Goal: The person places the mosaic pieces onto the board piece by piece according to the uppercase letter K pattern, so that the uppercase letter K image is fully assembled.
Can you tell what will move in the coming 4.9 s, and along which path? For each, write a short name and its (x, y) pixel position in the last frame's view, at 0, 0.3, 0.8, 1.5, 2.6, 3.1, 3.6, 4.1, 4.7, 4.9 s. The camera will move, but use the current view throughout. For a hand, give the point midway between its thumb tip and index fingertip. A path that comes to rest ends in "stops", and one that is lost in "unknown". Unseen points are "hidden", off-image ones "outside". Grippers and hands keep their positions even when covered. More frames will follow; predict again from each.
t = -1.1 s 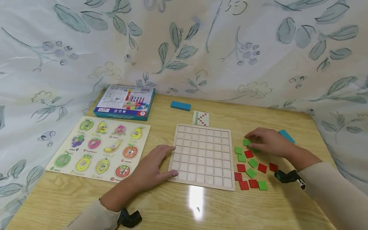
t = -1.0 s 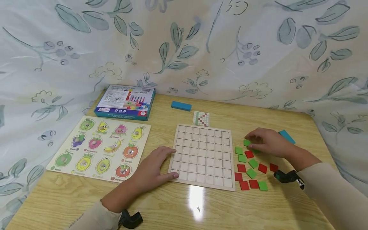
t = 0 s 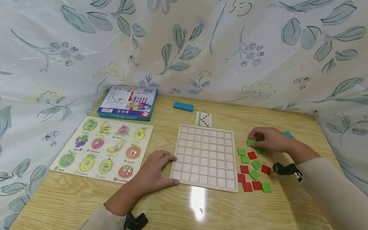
green square tile: (251, 142) (250, 142) (245, 137) (230, 133) (199, 129) (191, 130) stops
right hand: (252, 143) (252, 140) (248, 134) (233, 130) (200, 125) (193, 127) (193, 127) (192, 131) stops

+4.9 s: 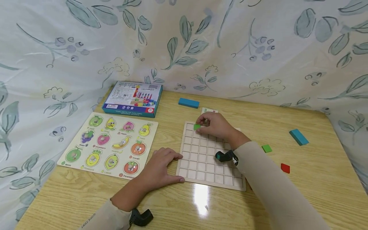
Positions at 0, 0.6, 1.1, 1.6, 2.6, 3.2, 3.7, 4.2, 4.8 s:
green square tile: (267, 148) (267, 148) (267, 148) (267, 148) (267, 148) (267, 148) (267, 149) (266, 149) (257, 143)
right hand: (198, 128) (197, 129) (207, 135) (219, 139) (268, 146) (269, 148) (268, 149) (268, 149) (258, 145)

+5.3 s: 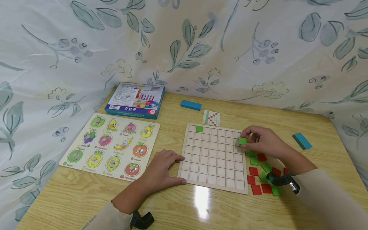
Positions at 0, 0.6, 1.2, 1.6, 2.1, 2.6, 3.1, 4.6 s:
green square tile: (243, 141) (222, 136) (206, 133) (201, 133) (199, 134) stops
right hand: (243, 143) (222, 138) (206, 135) (201, 136) (199, 135) (199, 136) (198, 136) (220, 132)

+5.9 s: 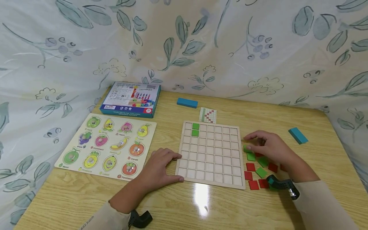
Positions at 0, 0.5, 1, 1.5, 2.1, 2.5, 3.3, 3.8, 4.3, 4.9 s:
green square tile: (247, 149) (247, 148) (246, 148) (246, 148) (244, 143) (233, 140) (212, 138) (199, 137) (194, 139) (193, 140)
right hand: (247, 144) (248, 147) (247, 147) (247, 146) (245, 140) (235, 137) (213, 135) (200, 134) (194, 136) (194, 139)

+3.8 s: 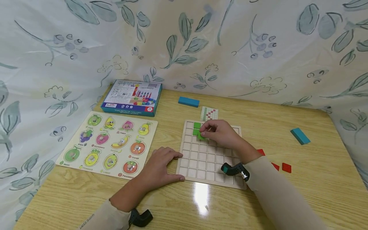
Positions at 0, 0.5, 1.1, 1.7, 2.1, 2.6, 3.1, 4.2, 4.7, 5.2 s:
right hand: (202, 134) (196, 136) (195, 138) (195, 140) (196, 139) (201, 141) (217, 145) (252, 155) stops

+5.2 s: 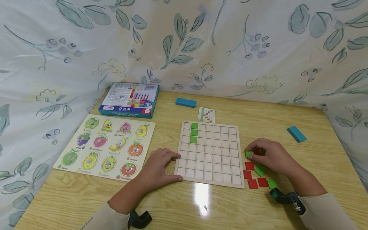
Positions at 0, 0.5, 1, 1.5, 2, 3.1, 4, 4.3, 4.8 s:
green square tile: (249, 155) (248, 154) (237, 149) (223, 146) (212, 145) (193, 146) stops
right hand: (249, 155) (250, 151) (238, 146) (224, 143) (213, 142) (193, 144) (193, 148) (193, 148) (201, 147)

